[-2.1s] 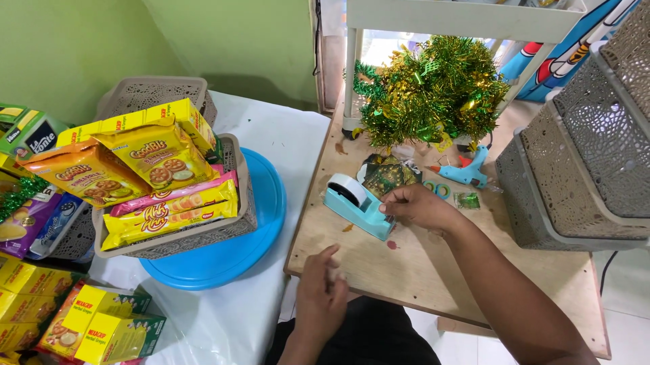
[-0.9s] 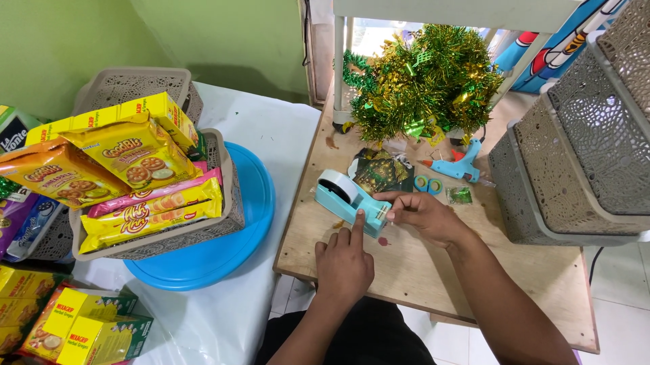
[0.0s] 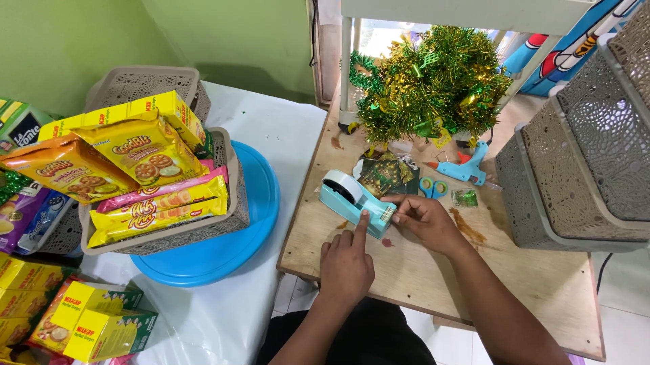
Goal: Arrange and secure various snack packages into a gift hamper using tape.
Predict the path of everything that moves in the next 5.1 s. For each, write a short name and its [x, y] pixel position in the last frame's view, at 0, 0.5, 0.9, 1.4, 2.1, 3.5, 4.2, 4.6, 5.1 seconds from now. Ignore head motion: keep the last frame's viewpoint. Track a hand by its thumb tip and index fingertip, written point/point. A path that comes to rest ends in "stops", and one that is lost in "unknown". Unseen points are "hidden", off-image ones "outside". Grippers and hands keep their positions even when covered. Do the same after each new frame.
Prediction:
taupe basket filled with snacks: [158, 195] [158, 195] [158, 195] [158, 195] [158, 195] [174, 185] [119, 207] stops
round blue turntable: [201, 220] [201, 220] [201, 220] [201, 220] [199, 226] [205, 223] [151, 250] stops
strip of clear tape: [392, 215] [366, 216] [259, 244] [219, 261] [265, 216] [250, 202] [165, 154] [126, 160] [133, 164]
left hand: [362, 256]/[364, 212] [350, 256]/[336, 216] [269, 258]/[260, 250] [213, 282]/[222, 279] [248, 283]/[225, 260] [166, 273]/[147, 257] [80, 275]/[26, 234] [120, 219]/[95, 160] [122, 209]/[113, 166]
right hand: [394, 217]/[400, 223] [375, 222]/[378, 218] [285, 266]/[274, 259] [243, 286]/[237, 254] [273, 210]/[274, 212] [258, 199]/[262, 203] [170, 143]/[176, 151] [126, 157]/[140, 166] [148, 165]/[146, 157]

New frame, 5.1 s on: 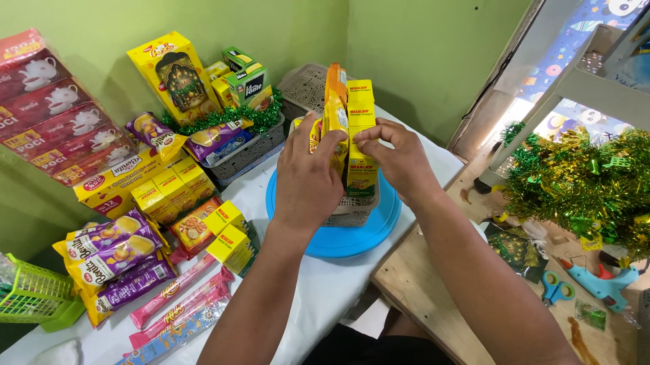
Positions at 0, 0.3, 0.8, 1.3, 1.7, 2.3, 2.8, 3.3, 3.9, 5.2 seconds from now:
taupe basket filled with snacks: [337, 164] [337, 164] [337, 164] [337, 164] [337, 164] [337, 164] [337, 164] [337, 164] [337, 164] [322, 169]
left hand: [326, 166]/[343, 134] [328, 167]/[345, 133] [331, 168]/[346, 132] [331, 168]/[345, 131] [334, 170]/[347, 132] [334, 168]/[349, 133] [335, 168]/[348, 128] [309, 198]/[304, 150] [303, 250]/[289, 220] [304, 264]/[301, 245]
right hand: [357, 143]/[353, 137] [369, 160]/[374, 115] [355, 177]/[359, 136] [349, 180]/[355, 145] [346, 184]/[354, 145] [348, 182]/[353, 150] [350, 181]/[352, 147] [357, 185]/[358, 142] [373, 259]/[373, 238] [384, 247]/[384, 224]

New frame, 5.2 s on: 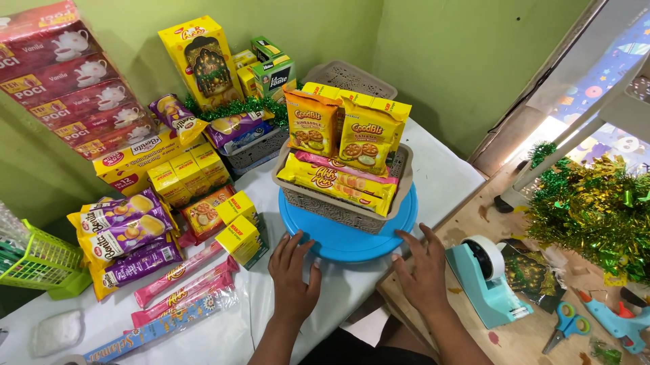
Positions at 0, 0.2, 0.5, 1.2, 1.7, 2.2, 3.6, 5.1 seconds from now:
right hand: [396, 256]/[399, 233] [397, 253]/[407, 225] [394, 257]/[398, 232] [394, 255]/[402, 228] [385, 260]/[392, 232] [364, 287]/[361, 255] [399, 250]/[408, 223] [348, 286]/[348, 262]

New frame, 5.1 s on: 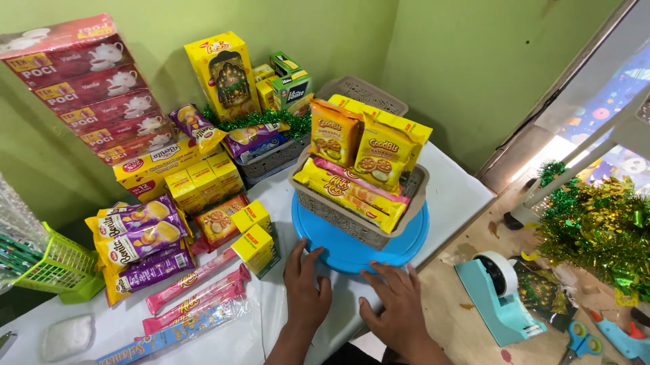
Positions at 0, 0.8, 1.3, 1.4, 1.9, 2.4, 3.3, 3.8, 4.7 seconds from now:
taupe basket filled with snacks: [359, 182] [365, 179] [364, 178] [364, 179] [367, 184] [367, 183] [371, 189] [366, 191] [358, 183]
right hand: [362, 299]/[362, 274] [393, 254]/[411, 223] [358, 299]/[374, 257] [351, 304]/[366, 260] [363, 286]/[364, 259] [392, 247]/[406, 216] [331, 314]/[339, 270] [387, 283]/[394, 251] [369, 305]/[372, 273]

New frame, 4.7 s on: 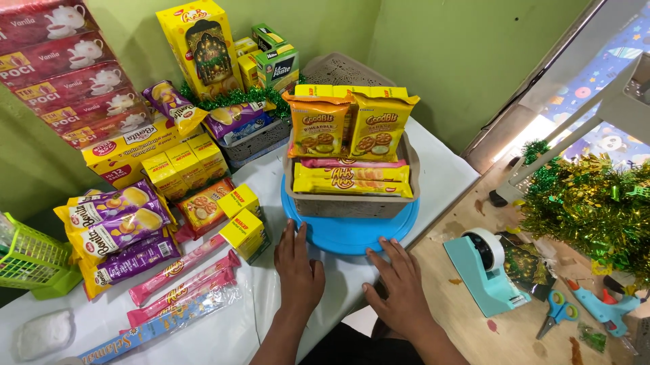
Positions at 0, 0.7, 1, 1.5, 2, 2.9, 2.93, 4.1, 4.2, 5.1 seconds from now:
strip of clear tape: hidden hidden hidden hidden [522, 293] [529, 312] [528, 312] [550, 318] [554, 317] [383, 206]
left hand: [313, 259]/[304, 224] [319, 262]/[314, 227] [323, 263]/[320, 230] [379, 281]/[371, 245] [478, 329]/[506, 292] [480, 328]/[506, 292] [480, 328]/[506, 292] [484, 316]/[513, 289] [501, 314]/[517, 282] [356, 212]/[354, 215]
right hand: [364, 284]/[367, 252] [414, 278]/[415, 264] [525, 271]/[517, 275] [514, 286]/[509, 292] [519, 287]/[518, 294] [532, 328]/[535, 337] [530, 328]/[533, 336] [562, 333]/[561, 341] [562, 329]/[562, 336] [415, 220]/[410, 200]

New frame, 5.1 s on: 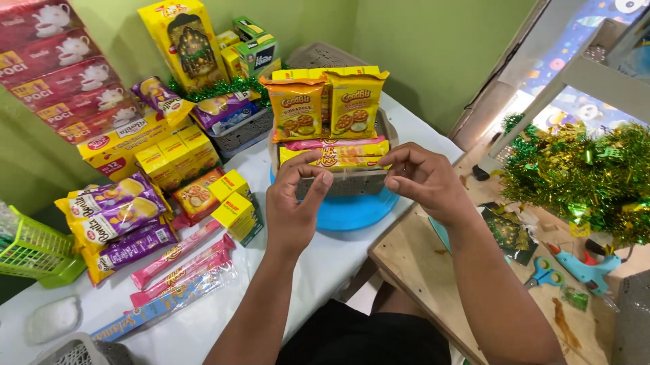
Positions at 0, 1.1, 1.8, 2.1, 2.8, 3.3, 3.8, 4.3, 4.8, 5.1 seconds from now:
strip of clear tape: [355, 170] [336, 132] [326, 123] [326, 122] [325, 122] [325, 121] hidden hidden hidden hidden
left hand: [328, 174]/[329, 180] [319, 125]/[314, 129] [313, 115]/[306, 123] [312, 115]/[303, 122] [303, 117]/[290, 124] [310, 114]/[281, 116] [286, 125]/[269, 128] [295, 205]/[285, 190] [300, 220]/[301, 216] [299, 219]/[300, 213]
right hand: [386, 183]/[383, 166] [355, 126]/[358, 128] [342, 119]/[347, 120] [341, 118]/[347, 121] [346, 117]/[356, 123] [340, 114]/[360, 125] [367, 115]/[382, 129] [408, 167]/[404, 156] [391, 200]/[390, 182] [385, 210]/[377, 204]

